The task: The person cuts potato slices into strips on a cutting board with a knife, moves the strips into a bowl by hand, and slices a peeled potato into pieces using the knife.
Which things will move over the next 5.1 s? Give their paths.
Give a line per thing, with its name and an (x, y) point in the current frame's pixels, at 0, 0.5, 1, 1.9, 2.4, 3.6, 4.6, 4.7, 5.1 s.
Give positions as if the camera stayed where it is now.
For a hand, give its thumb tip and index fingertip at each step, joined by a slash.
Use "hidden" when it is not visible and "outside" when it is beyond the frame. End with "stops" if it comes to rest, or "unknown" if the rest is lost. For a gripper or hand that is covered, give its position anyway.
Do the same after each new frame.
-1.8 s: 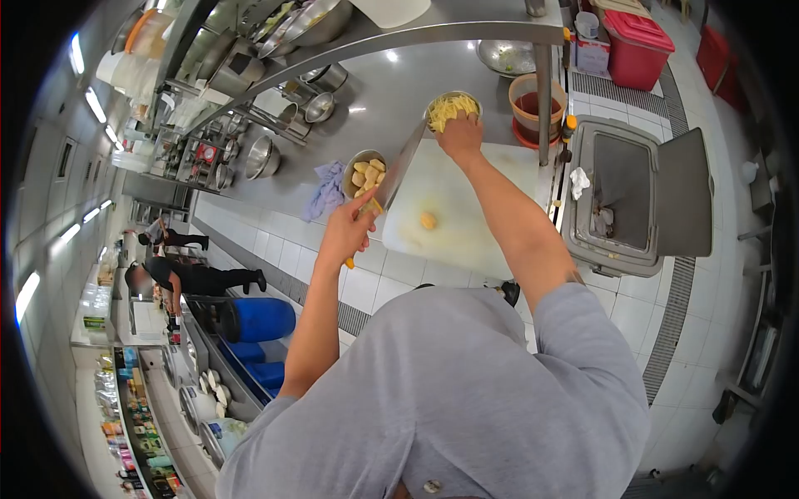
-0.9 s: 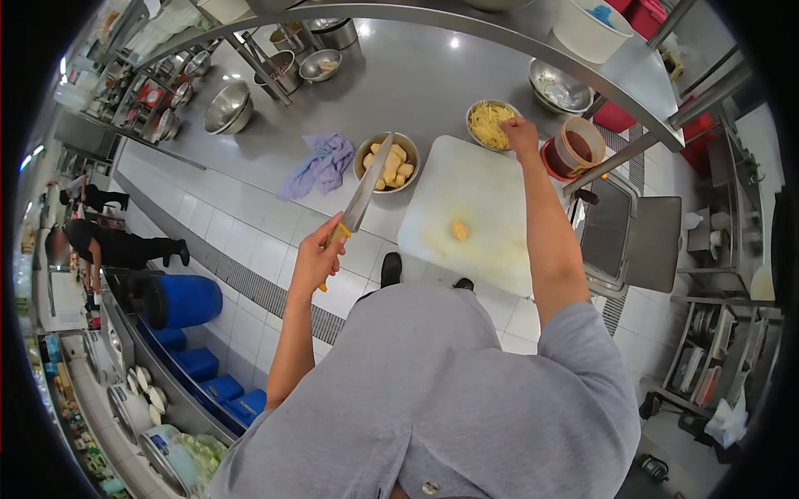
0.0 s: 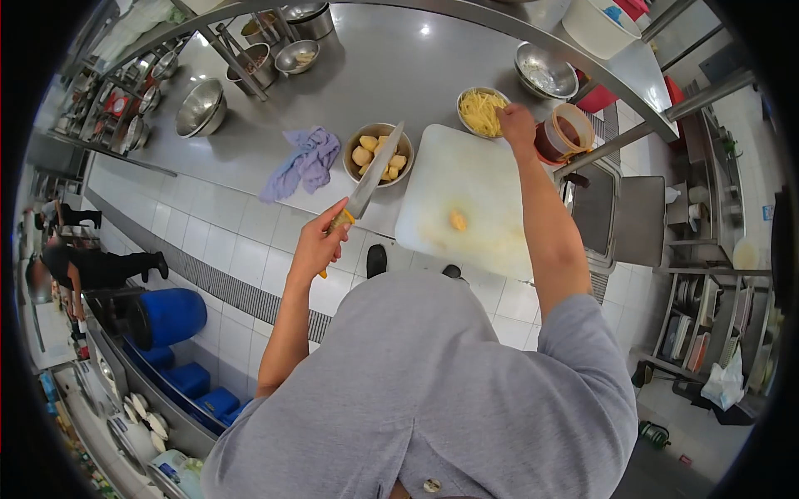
yellow-handled knife: (382, 198) (397, 214) (415, 230) (402, 213) (405, 210) (414, 212) (415, 211) (413, 212) (396, 222)
right hand: (489, 98)/(493, 96) (447, 230)/(449, 211) (447, 221)/(456, 206) (436, 202)/(446, 189) stops

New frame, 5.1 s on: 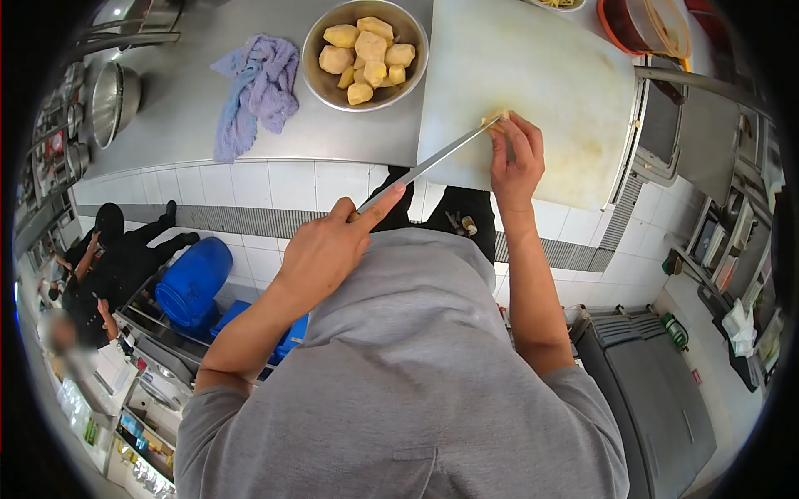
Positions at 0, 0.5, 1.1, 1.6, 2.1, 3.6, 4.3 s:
yellow-handled knife: (421, 168) (446, 139) (424, 166) (442, 145) (427, 164) (464, 131) (450, 148)
left hand: (360, 232)/(402, 180) (388, 195)/(427, 146) (361, 228)/(404, 177) (376, 204)/(420, 155) (362, 224)/(407, 172) (400, 182)/(447, 135) (401, 196)/(438, 147)
right hand: (490, 118)/(496, 106) (490, 117)/(496, 103) (489, 117)/(496, 105) (489, 117)/(498, 104) (490, 117)/(499, 105) (493, 118)/(501, 108) (487, 134)/(502, 107)

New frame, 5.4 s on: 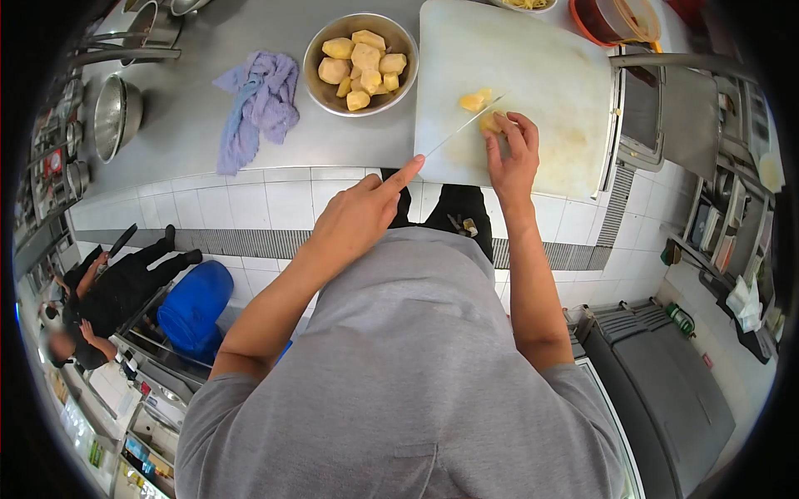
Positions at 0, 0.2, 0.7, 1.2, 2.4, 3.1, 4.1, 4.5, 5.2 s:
yellow-handled knife: (439, 145) (439, 147) (434, 156) (445, 143) (442, 152) (453, 136) (454, 137) (444, 154) (456, 135)
left hand: (395, 199)/(424, 151) (394, 199)/(424, 154) (380, 212)/(415, 165) (397, 196)/(430, 148) (384, 208)/(422, 160) (399, 187)/(437, 141) (402, 184)/(441, 138) (384, 206)/(426, 160) (408, 177)/(446, 132)

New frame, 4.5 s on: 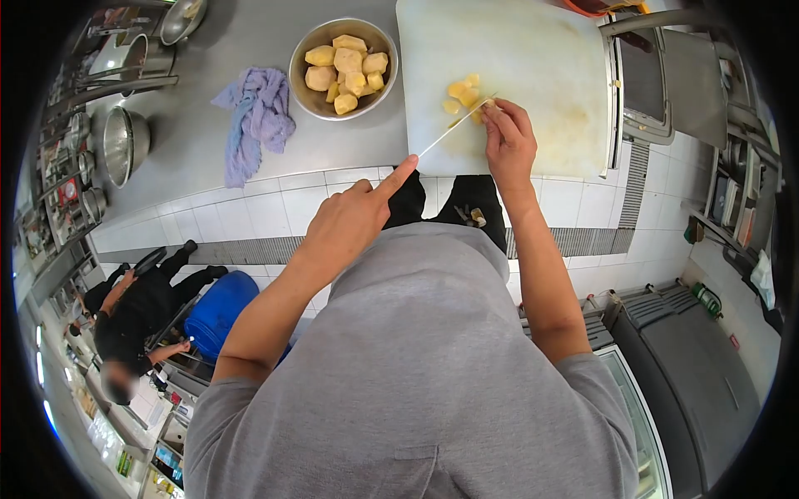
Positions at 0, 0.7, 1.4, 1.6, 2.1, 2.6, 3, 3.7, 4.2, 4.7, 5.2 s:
yellow-handled knife: (432, 145) (442, 125) (434, 144) (452, 124) (445, 125) (435, 146) (449, 126) (437, 147) (441, 134) (439, 136) (430, 153)
left hand: (379, 202)/(414, 153) (400, 172)/(432, 123) (384, 198)/(419, 149) (407, 174)/(441, 125) (399, 173)/(433, 124) (383, 202)/(417, 153) (406, 173)/(439, 123) (383, 203)/(419, 153) (397, 184)/(431, 135) (389, 190)/(424, 139) (377, 217)/(412, 163)

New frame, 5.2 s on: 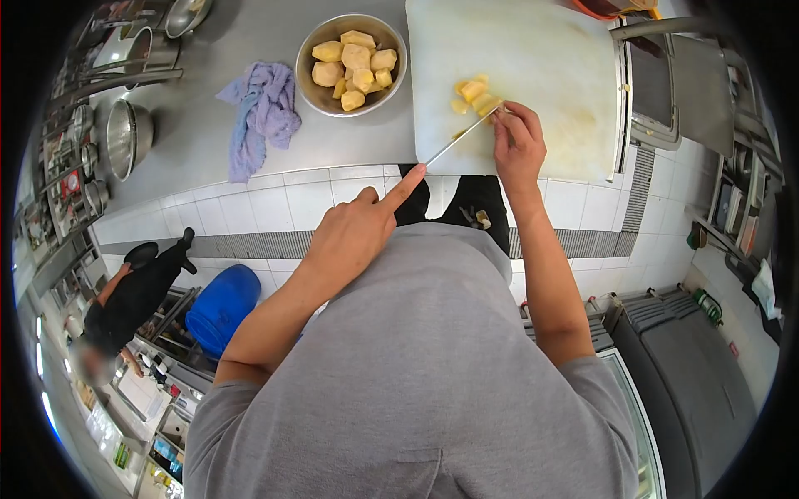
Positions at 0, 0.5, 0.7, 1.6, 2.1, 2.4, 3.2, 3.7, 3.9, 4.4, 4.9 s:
yellow-handled knife: (438, 153) (451, 141) (462, 127) (427, 154) (412, 168) (390, 174) (380, 187) (384, 180) (387, 179) (389, 174) (362, 179)
peeled potato piece: (496, 114) (492, 113) (493, 112) (485, 115) (486, 134) (489, 118) (472, 109) (490, 110) (500, 115) (516, 125) (517, 125)
left hand: (383, 217)/(420, 162) (398, 200)/(434, 148) (416, 177)/(451, 126) (399, 192)/(440, 145) (391, 195)/(436, 162) (368, 209)/(408, 170) (358, 221)/(382, 187) (358, 221)/(382, 183) (357, 223)/(381, 184) (365, 212)/(396, 178) (341, 224)/(361, 184)
right hand: (492, 106)/(492, 101) (490, 106)/(490, 99) (485, 107)/(490, 96) (494, 133)/(469, 94) (469, 143)/(458, 129) (476, 114)/(471, 106) (446, 115)/(440, 105) (468, 105)/(470, 88) (480, 103)/(478, 87) (484, 128)/(471, 114) (473, 102)/(469, 96)

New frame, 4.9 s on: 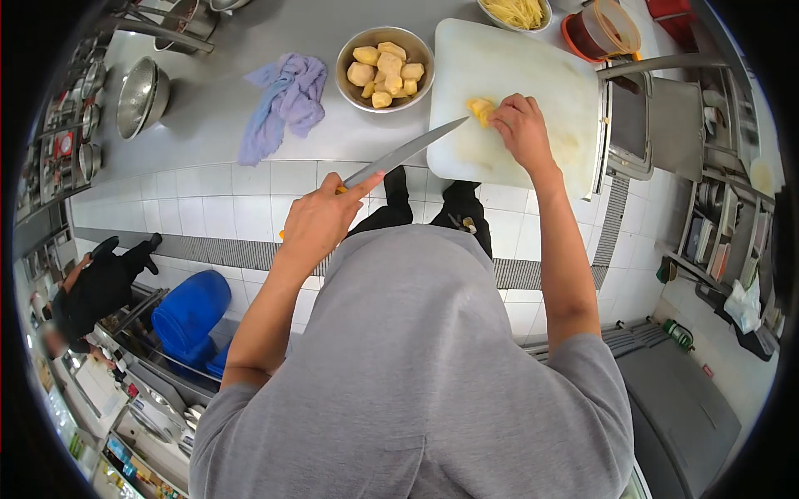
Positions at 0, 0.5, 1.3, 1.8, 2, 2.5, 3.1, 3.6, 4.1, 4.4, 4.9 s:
yellow-handled knife: (390, 161) (401, 165) (456, 164) (465, 156) (467, 155) (458, 157) (450, 169) (449, 165) (450, 164) (461, 156) (463, 152)
left hand: (362, 201)/(389, 165) (368, 211)/(390, 171) (419, 200)/(444, 165) (427, 200)/(457, 158) (429, 195)/(455, 157) (412, 202)/(442, 165) (392, 217)/(434, 176) (395, 215)/(438, 170) (395, 211)/(434, 169) (407, 201)/(446, 160) (412, 197)/(448, 156)
right hand: (486, 114)/(484, 108) (528, 115)/(515, 93) (521, 137)/(521, 117) (510, 132)/(514, 118) (507, 130)/(512, 119) (501, 130)/(504, 123) stops

